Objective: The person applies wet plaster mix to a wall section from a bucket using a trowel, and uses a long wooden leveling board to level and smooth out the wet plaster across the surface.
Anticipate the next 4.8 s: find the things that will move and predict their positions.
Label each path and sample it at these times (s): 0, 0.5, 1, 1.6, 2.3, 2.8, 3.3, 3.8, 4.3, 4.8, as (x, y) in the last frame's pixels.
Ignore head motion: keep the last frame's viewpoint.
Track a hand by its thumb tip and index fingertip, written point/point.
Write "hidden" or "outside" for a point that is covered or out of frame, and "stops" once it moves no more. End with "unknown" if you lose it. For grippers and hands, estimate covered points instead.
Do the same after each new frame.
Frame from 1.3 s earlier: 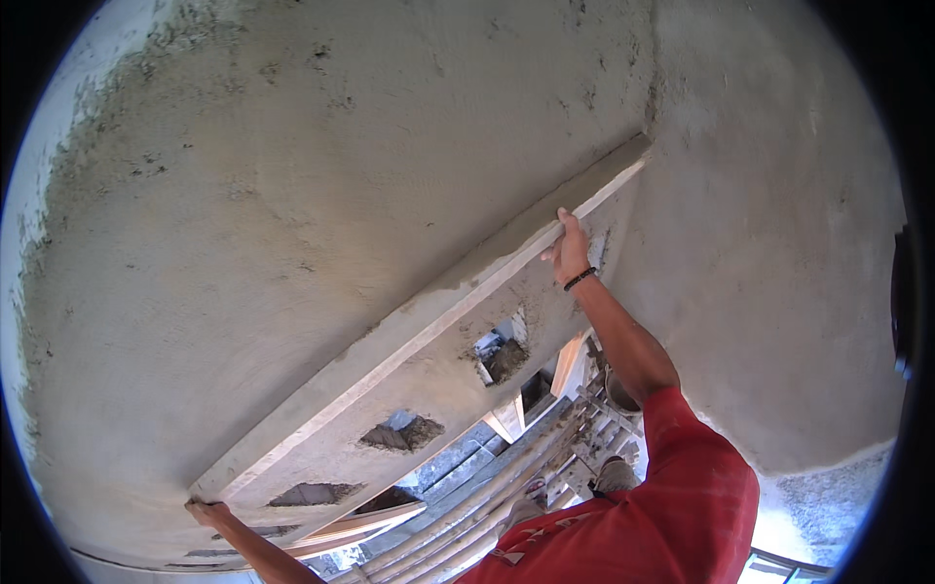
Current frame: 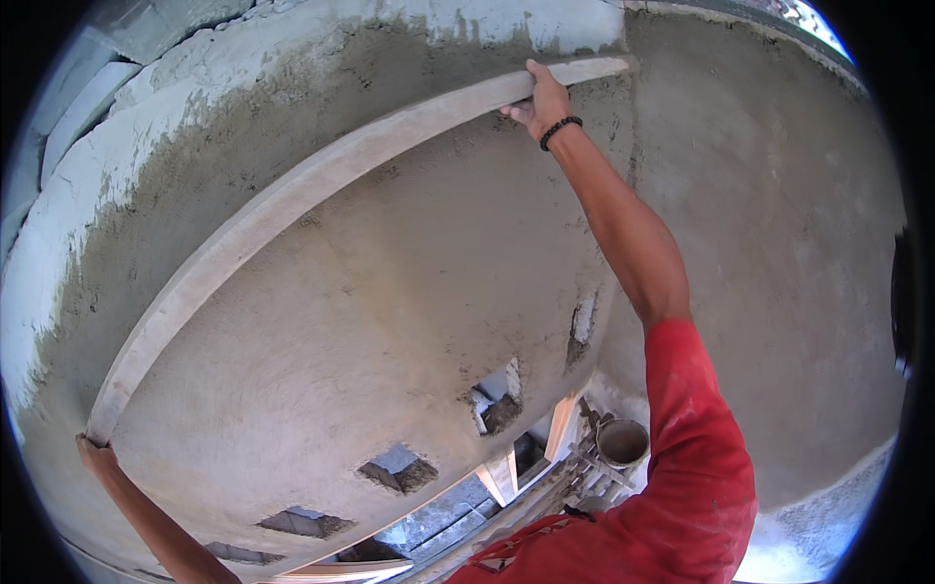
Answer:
long wooden leveling board: (292, 194) (388, 301) (459, 450) (491, 490) (558, 457) (689, 395) (699, 393) (662, 414) (637, 432) (681, 410)
metal plastering trowel: hidden hidden hidden hidden hidden (627, 549) (627, 549) (627, 549) (620, 554) (670, 464)
left hand: (74, 433)/(77, 429) (120, 504)/(125, 498) (173, 551)/(169, 542) outside/(224, 529) (552, 530)/(518, 434) (683, 389)/(676, 301) (696, 339)/(700, 296) (698, 387)/(701, 350) (683, 429)/(690, 389) (698, 395)/(703, 361)
right hand: (531, 62)/(517, 75) (569, 179)/(554, 187) (595, 365)/(581, 362) (612, 420)/(598, 417) (628, 425)/(614, 427) (645, 556)/(645, 557) outside (593, 576)/(593, 577) (600, 562)/(603, 567) (648, 496)/(654, 487)

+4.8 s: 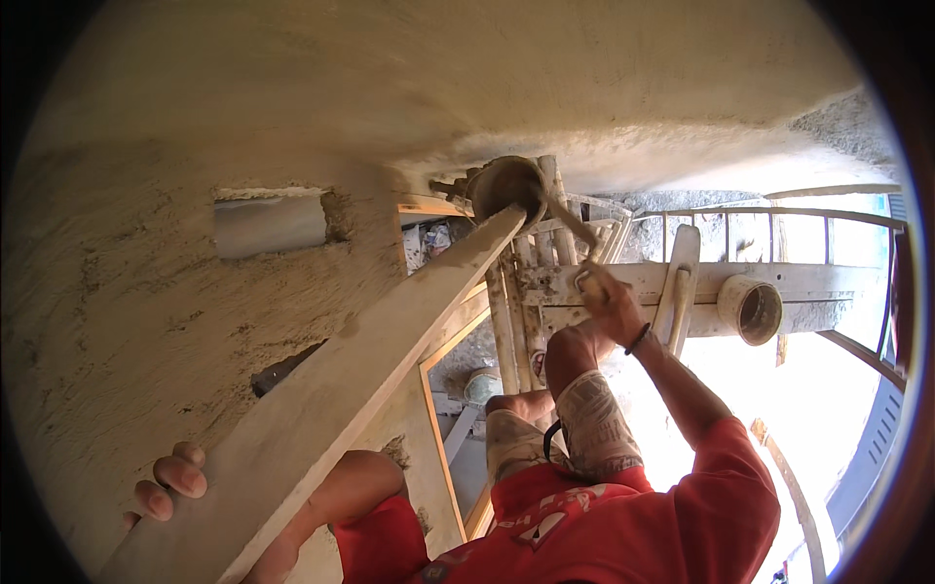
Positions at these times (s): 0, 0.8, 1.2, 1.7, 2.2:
long wooden leveling board: (377, 347) (267, 466) (226, 499) (202, 516) (165, 516)
metal plastering trowel: (577, 231) (516, 216) (472, 283) (487, 172) (419, 278)
right hand: (591, 302)/(586, 279) (539, 243)/(538, 233) (501, 310)/(481, 273) (523, 217)/(520, 195) (524, 289)/(492, 259)

